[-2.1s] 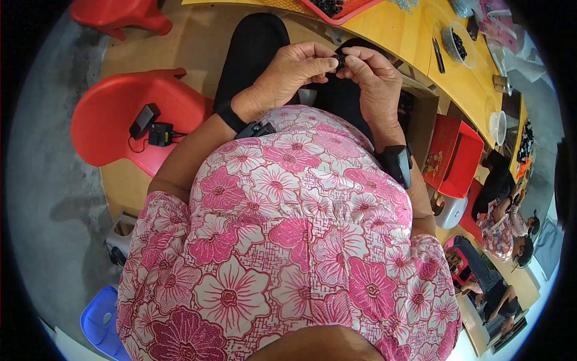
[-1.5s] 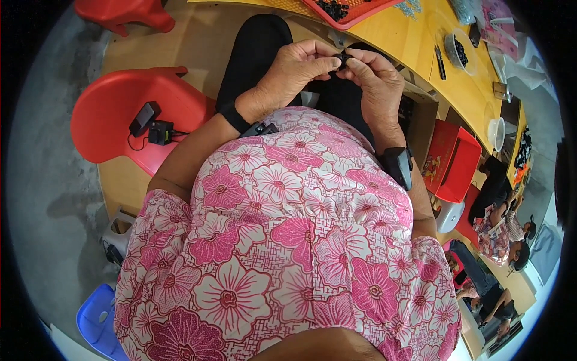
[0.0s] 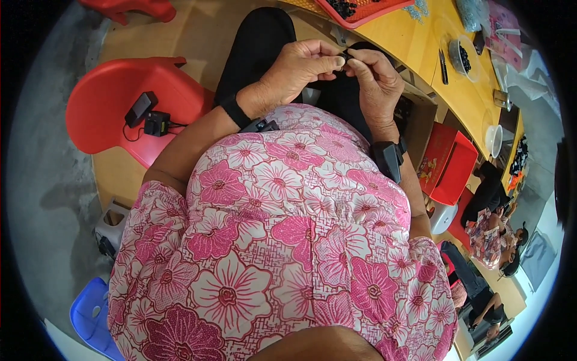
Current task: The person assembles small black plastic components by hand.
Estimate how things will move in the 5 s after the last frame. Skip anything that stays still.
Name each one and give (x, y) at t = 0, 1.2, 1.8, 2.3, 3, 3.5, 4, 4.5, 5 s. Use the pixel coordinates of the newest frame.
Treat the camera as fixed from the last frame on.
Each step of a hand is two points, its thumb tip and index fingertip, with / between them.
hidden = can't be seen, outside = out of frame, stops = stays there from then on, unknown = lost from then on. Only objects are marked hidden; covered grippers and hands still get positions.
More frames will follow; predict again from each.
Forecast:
small black plastic assembly: (344, 60) (343, 57) (338, 58) (336, 61) (336, 55) stops
left hand: (337, 61)/(340, 59) (335, 60)/(338, 56) (332, 58)/(336, 56) (327, 60)/(332, 59) (328, 56)/(333, 54) (326, 57)/(329, 55) (328, 59)/(332, 51) stops
right hand: (351, 62)/(351, 58) (353, 61)/(351, 53) (348, 59)/(347, 55) (345, 60)/(344, 56) (349, 54)/(343, 52) (347, 54)/(341, 49) (347, 54)/(334, 44) stops

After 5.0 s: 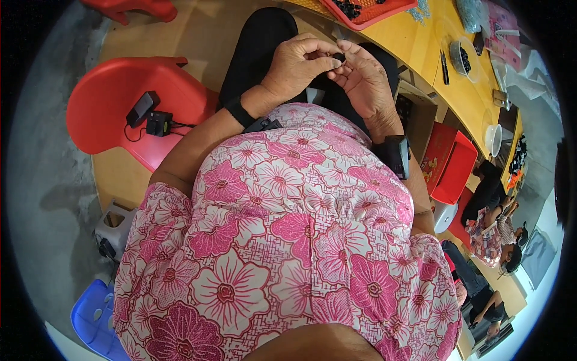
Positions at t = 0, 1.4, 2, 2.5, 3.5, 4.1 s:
right hand: (351, 56)/(340, 45) (346, 56)/(339, 41) (346, 53)/(330, 57) (348, 55)/(328, 66) (352, 58)/(337, 72) (355, 57)/(337, 71)

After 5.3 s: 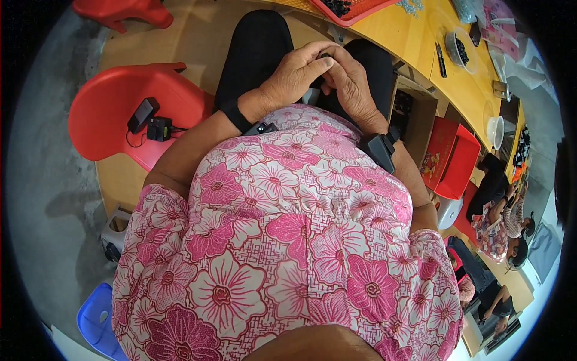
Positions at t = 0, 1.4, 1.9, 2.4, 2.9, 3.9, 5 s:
left hand: (330, 61)/(337, 49) (324, 57)/(325, 49) (323, 58)/(324, 50) (325, 55)/(327, 47) (326, 58)/(330, 52) (324, 59)/(328, 53) (321, 55)/(326, 43)
right hand: (329, 58)/(319, 59) (337, 50)/(332, 47) (335, 51)/(329, 46) (340, 51)/(336, 46) (338, 58)/(339, 54) (342, 57)/(335, 51) (336, 48)/(323, 57)

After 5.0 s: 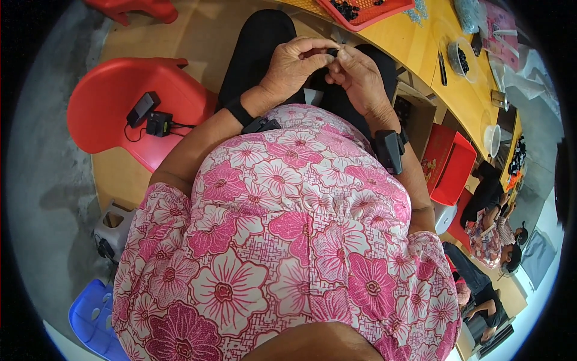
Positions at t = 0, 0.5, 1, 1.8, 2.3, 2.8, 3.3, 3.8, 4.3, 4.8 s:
small black plastic assembly: (332, 53) (335, 53) (355, 43) hidden hidden hidden hidden hidden hidden hidden
black plastic ring cap: hidden hidden hidden hidden hidden hidden (358, 1) (352, 56) (334, 60) (368, 63)
left hand: (328, 59)/(333, 47) (340, 64)/(343, 45) (327, 55)/(333, 45) (311, 64)/(319, 57) (311, 64)/(322, 59) (314, 62)/(326, 58) (317, 50)/(325, 38) (351, 62)/(357, 53) (334, 62)/(338, 62) (372, 70)/(376, 68)
right hand: (344, 52)/(330, 60) (337, 58)/(331, 53) (364, 45)/(352, 45) (441, 18)/(441, 17) outside outside (365, 1)/outside (366, 50)/(351, 60) (407, 34)/(406, 29) (419, 30)/(424, 23)

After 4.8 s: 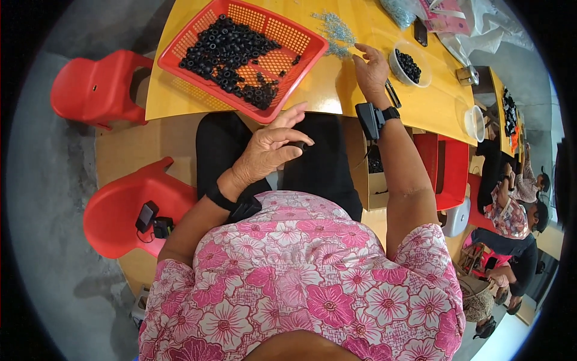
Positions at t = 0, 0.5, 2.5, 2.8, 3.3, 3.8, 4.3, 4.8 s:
black plastic ring cap: (298, 146) (286, 131) (280, 132) (277, 136) (282, 144) (282, 143) (280, 139) (272, 147)
small metal pin: hidden hidden hidden (283, 136) (287, 142) (284, 140) (282, 139) (274, 145)
left hand: (302, 155)/(310, 145) (286, 137)/(291, 124) (275, 136)/(287, 129) (275, 143)/(280, 131) (281, 151)/(281, 138) (283, 152)/(282, 138) (275, 143)/(286, 133) (267, 147)/(276, 143)
right hand: (355, 58)/(357, 47) (350, 68)/(349, 56) (333, 83)/(335, 81) (291, 126)/(291, 121) (291, 141)/(291, 132) (288, 137)/(288, 129) (280, 149)/(275, 135) (271, 161)/(265, 143)

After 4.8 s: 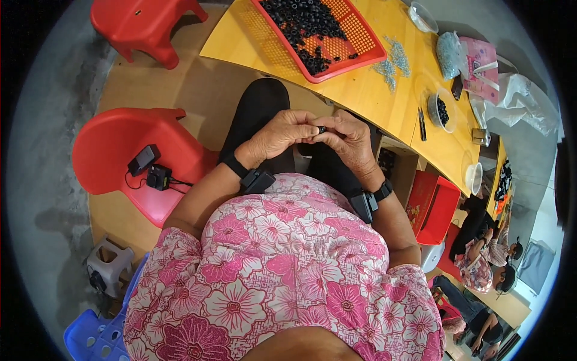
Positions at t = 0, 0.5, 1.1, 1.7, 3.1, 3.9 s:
black plastic ring cap: (321, 130) (315, 124) (313, 125) (330, 128) (339, 144) (338, 143)
small black plastic insert: hidden hidden hidden (357, 122) (347, 144) (346, 142)
left hand: (315, 128)/(321, 128) (310, 126)/(314, 122) (309, 127)/(315, 125) (322, 128)/(329, 123) (335, 147)/(340, 142) (335, 146)/(339, 142)
right hand: (317, 141)/(318, 124) (346, 54)/(343, 48) (338, 60)/(340, 56) (363, 123)/(359, 113) (354, 146)/(351, 136) (352, 143)/(349, 135)

